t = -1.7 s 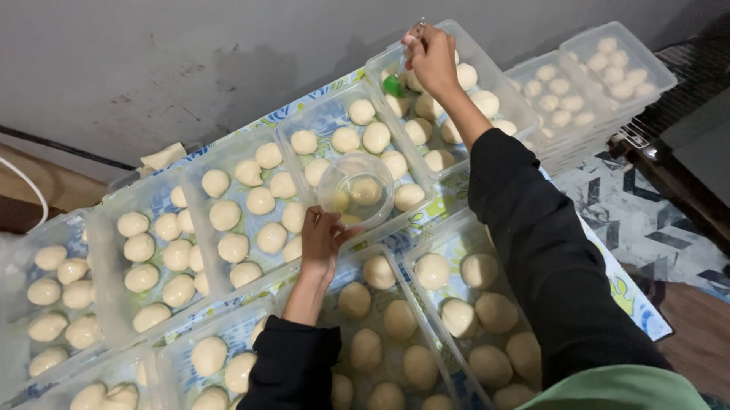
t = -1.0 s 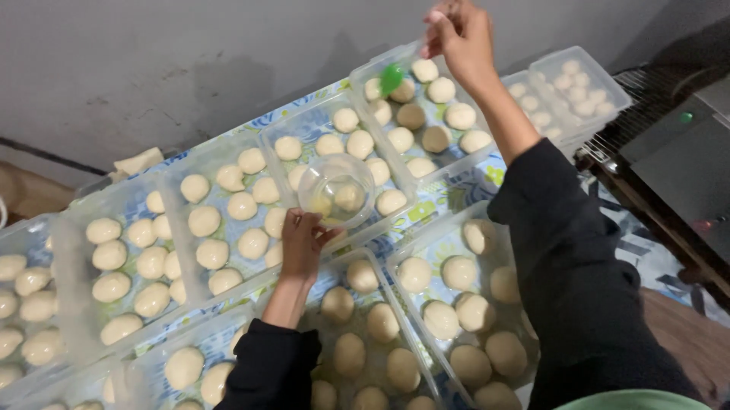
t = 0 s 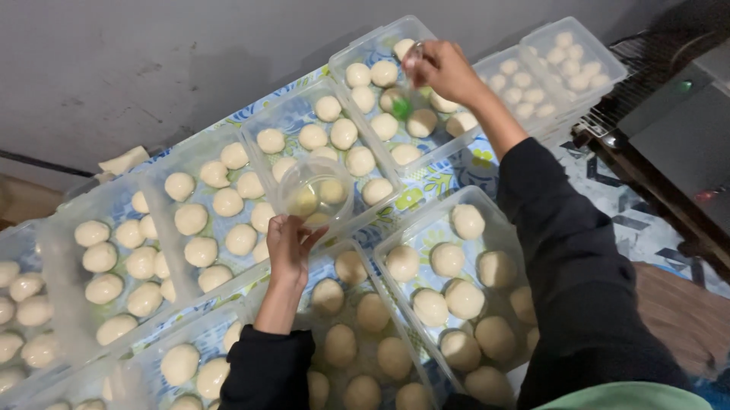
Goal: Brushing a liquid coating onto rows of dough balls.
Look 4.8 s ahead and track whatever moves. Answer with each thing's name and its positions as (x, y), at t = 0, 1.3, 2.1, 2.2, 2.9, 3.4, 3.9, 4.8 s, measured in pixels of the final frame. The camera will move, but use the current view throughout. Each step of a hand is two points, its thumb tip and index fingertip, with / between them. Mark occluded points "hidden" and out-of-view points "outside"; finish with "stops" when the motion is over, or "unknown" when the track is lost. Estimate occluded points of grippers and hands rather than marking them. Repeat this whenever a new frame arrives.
clear round plastic cup of oil: (316, 194) (316, 198) (317, 198) (316, 196) (377, 71) (345, 106) (338, 110) hidden
green silicone pastry brush with clear handle: (407, 89) (451, 93) (459, 93) (472, 99) (420, 57) (428, 40) hidden hidden
left hand: (296, 218)/(292, 220) (300, 227)/(295, 229) (301, 225)/(298, 223) (301, 222)/(297, 221) (367, 90)/(355, 97) (333, 117)/(323, 126) (324, 126)/(314, 133) (205, 269)/(218, 264)
right hand: (414, 49)/(409, 52) (438, 67)/(428, 70) (470, 39)/(465, 48) (474, 48)/(472, 60) (447, 6)/(440, 18) (442, 15)/(440, 19) (443, 16)/(445, 12) outside

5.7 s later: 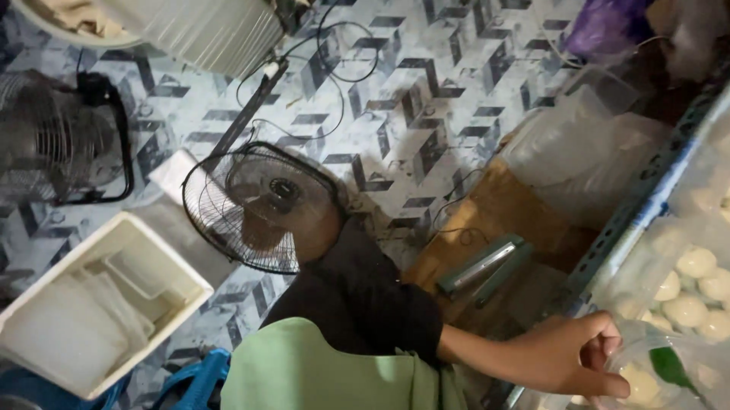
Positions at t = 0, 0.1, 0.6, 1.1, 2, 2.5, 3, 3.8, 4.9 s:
clear round plastic cup of oil: (667, 371) (680, 377) outside outside outside outside outside outside outside
green silicone pastry brush with clear handle: (688, 385) (673, 393) (670, 357) (618, 183) outside outside outside outside outside
left hand: (622, 394)/(591, 361) (633, 400)/(604, 366) (713, 307)/(676, 295) outside outside outside outside outside outside
right hand: (531, 308)/(527, 294) (552, 315)/(548, 301) (725, 312)/(722, 300) unknown

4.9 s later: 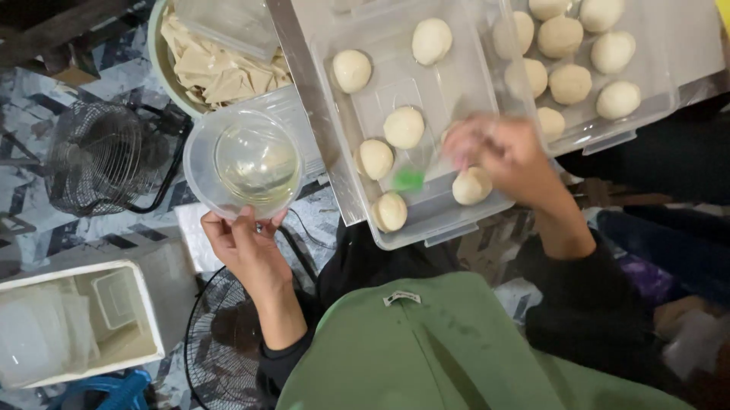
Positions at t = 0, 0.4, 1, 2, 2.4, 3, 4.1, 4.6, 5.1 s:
clear round plastic cup of oil: (243, 163) (366, 153) (374, 132) (305, 169) (273, 186) (263, 190) (241, 184) (386, 141) (500, 123)
green silicone pastry brush with clear handle: (436, 162) (485, 176) (546, 164) (501, 157) (491, 17) (490, 18) (390, 79) (491, 142) (594, 114)
left hand: (245, 207)/(231, 206) (331, 200)/(312, 195) (368, 177)/(349, 175) (302, 213)/(284, 213) (279, 231)/(261, 230) (265, 235)/(250, 235) (245, 229)/(229, 231) (351, 178)/(335, 177) (466, 157)/(450, 151)
right hand: (454, 154)/(441, 160) (621, 171)/(584, 170) (618, 121)/(593, 130) (505, 144)/(495, 145) (510, 11)/(495, 20) (484, 12)/(484, 8) (401, 46)/(393, 52) (551, 159)/(538, 154) (596, 143)/(603, 131)

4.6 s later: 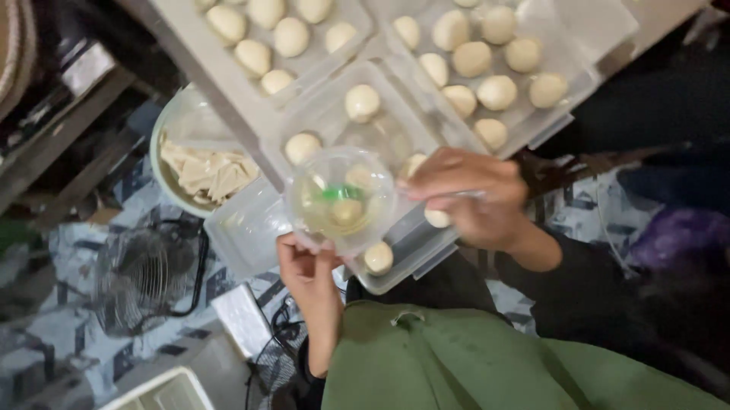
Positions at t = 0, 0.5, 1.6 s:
clear round plastic cup of oil: (340, 202) (432, 153) (390, 182)
green silicone pastry brush with clear handle: (390, 192) (490, 128) (459, 36)
left hand: (320, 244)/(306, 247) (412, 192)/(396, 192) (404, 219)/(391, 223)
right hand: (443, 191)/(432, 189) (505, 150)/(502, 140) (474, 20)/(459, 27)

